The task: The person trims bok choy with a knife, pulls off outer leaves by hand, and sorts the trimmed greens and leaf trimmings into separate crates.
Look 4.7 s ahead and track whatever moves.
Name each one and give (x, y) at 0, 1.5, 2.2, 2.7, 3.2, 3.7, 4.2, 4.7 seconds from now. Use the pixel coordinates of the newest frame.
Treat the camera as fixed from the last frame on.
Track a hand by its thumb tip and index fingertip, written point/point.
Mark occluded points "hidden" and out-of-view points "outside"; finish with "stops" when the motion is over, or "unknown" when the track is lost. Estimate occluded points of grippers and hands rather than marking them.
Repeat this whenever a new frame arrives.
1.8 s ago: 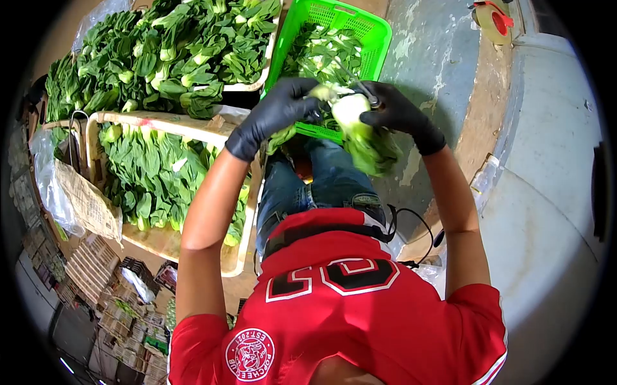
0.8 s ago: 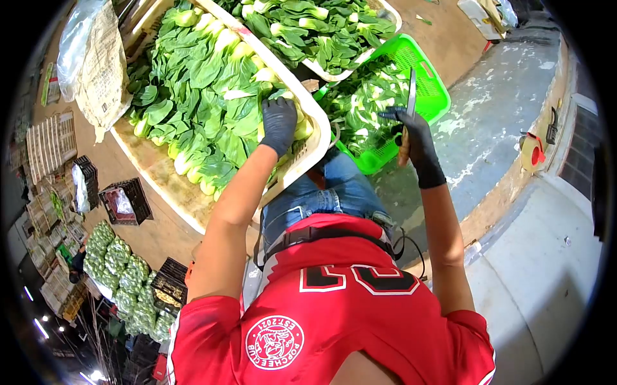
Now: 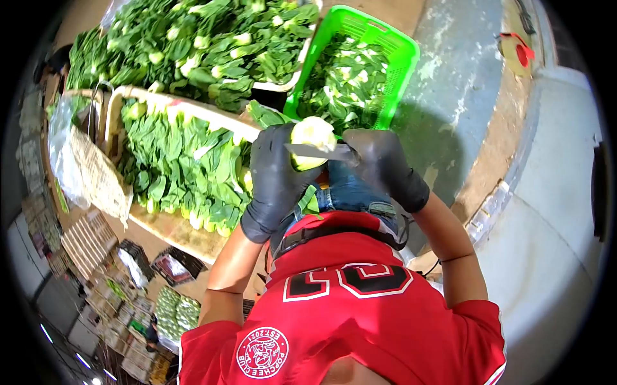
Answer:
knife with wooden handle: (323, 151) (358, 97) (281, 172) (375, 122) (406, 116) (414, 103) (420, 91) (407, 92)
bok choy head: hidden (220, 135) (253, 170) (353, 165) (390, 138) (402, 134) (409, 141) (438, 160)
left hand: (317, 163)/(298, 130) (245, 138)/(233, 126) (269, 180)/(233, 148) (359, 175)/(342, 132) (377, 148)/(370, 99) (400, 144)/(391, 110) (392, 113)/(393, 96) (373, 114)/(371, 90)
right hand: (340, 151)/(352, 149) (359, 120)/(360, 111) (299, 165)/(309, 162) (375, 138)/(387, 139) (379, 141)/(393, 113) (393, 140)/(405, 115) (419, 123)/(413, 112) (407, 140)/(405, 115)

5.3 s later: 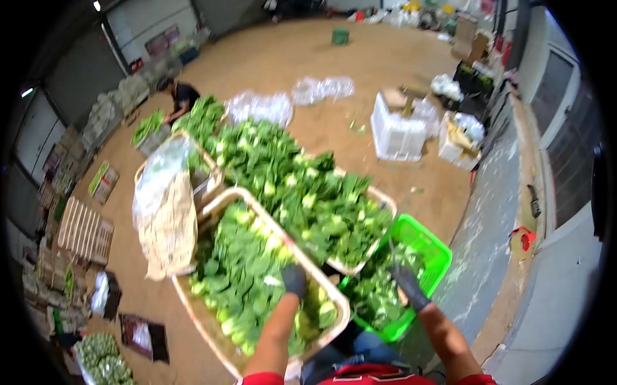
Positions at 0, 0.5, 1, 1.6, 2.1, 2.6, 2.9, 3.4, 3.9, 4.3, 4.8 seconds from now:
knife with wooden handle: (394, 258) (389, 291) (384, 316) (433, 297) (425, 287) (436, 278) (415, 288) (402, 310) (385, 306) (370, 310) (405, 313)
bok choy head: (286, 264) (259, 303) (379, 308) (418, 313) (390, 317) (344, 227) hidden hidden hidden hidden hidden
bok choy head: hidden hidden hidden hidden hidden hidden (281, 259) (272, 248) (280, 276) (366, 306) (402, 307)
left hand: (303, 278)/(298, 271) (266, 310)/(246, 282) (386, 320)/(378, 297) (422, 321)/(415, 299) (402, 303)/(406, 307) (312, 242)/(315, 240) (283, 281)/(282, 274) (291, 256)/(283, 247) (272, 280)/(267, 263) (371, 315)/(363, 297) (402, 316)/(397, 300)
right hand: (391, 271)/(391, 272) (386, 300)/(386, 302) (398, 316)/(404, 316) (429, 317)/(433, 298) (419, 302)/(419, 305) (432, 288)/(433, 292) (413, 299)/(415, 302) (404, 313)/(406, 314) (387, 312)/(392, 315) (385, 309)/(390, 308) (414, 314)/(421, 315)

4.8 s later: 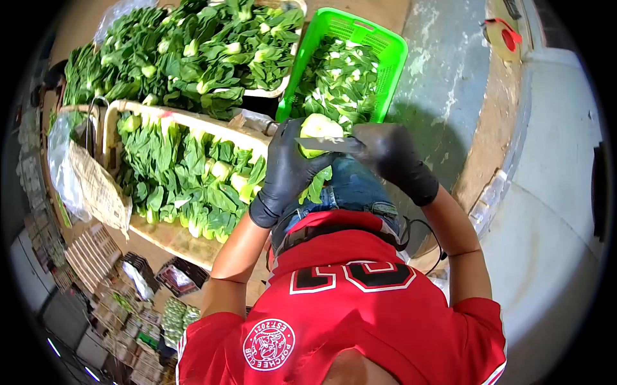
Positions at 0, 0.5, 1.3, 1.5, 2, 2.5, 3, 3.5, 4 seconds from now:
knife with wooden handle: (333, 144) (372, 114) (385, 94) (390, 78) (287, 57) (221, 175) (340, 128) (388, 107) (399, 83)
bok choy head: (319, 140) (348, 141) (395, 153) (397, 136) hidden hidden hidden hidden hidden
bok choy head: hidden hidden hidden hidden (168, 131) (202, 171) (307, 139) (348, 129) (381, 148)
left hand: (330, 151)/(311, 127) (360, 156)/(341, 116) (359, 116)/(358, 113) (324, 104)/(311, 87) (203, 135)/(187, 128) (218, 179)/(194, 159) (327, 153)/(299, 120) (367, 142)/(346, 111) (346, 97)/(334, 85)
right hand: (348, 143)/(363, 141) (362, 142)/(371, 125) (388, 126)/(376, 117) (393, 104)/(380, 104) (285, 72)/(290, 77) (237, 167)/(241, 160) (352, 135)/(364, 136) (372, 127)/(378, 118) (391, 103)/(382, 105)

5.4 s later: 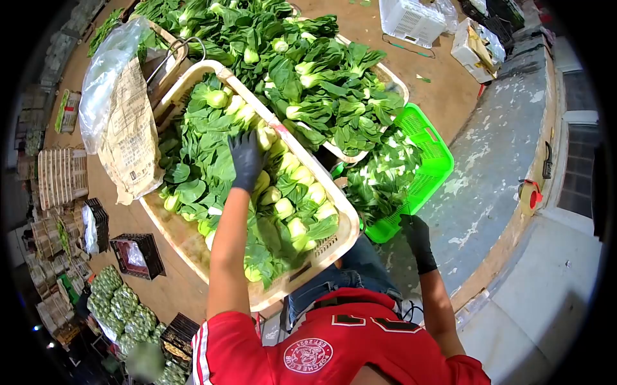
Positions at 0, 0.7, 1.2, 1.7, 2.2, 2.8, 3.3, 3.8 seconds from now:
knife with wooden handle: (405, 210) (403, 239) (456, 228) (452, 236) (460, 215) (446, 203) (419, 195) (417, 228)
bok choy head: (253, 140) (380, 226) (417, 226) (430, 264) (415, 251) (310, 42) hidden hidden
pair of bok choy heads: hidden hidden hidden hidden hidden (237, 114) (254, 139) (412, 228)
left hand: (265, 151)/(252, 131) (401, 251)/(398, 220) (434, 249)/(440, 216) (435, 239)/(440, 233) (426, 233)/(425, 234) (252, 119)/(241, 107) (262, 148)/(246, 127) (413, 240)/(417, 211)
right hand: (403, 219)/(402, 218) (418, 244)/(423, 241) (441, 240)/(443, 236) (443, 258)/(445, 240) (451, 231)/(443, 229) (437, 215)/(440, 212) (411, 208)/(412, 213) (421, 233)/(432, 232)

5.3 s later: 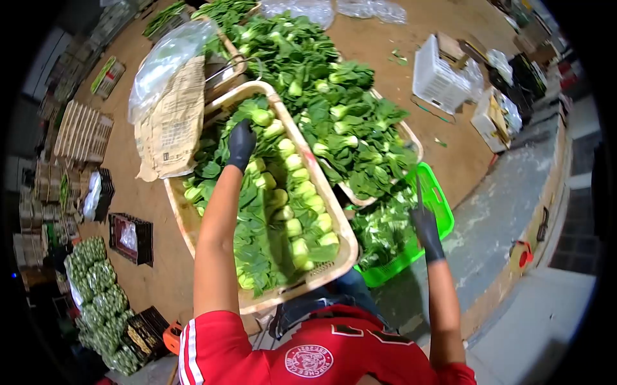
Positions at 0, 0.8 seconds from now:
knife with wooden handle: (419, 195) (358, 226)
bok choy head: (251, 117) (333, 197)
left hand: (255, 131)/(253, 123) (340, 209)/(332, 178)
right hand: (409, 212)/(411, 216) (367, 238)/(375, 235)

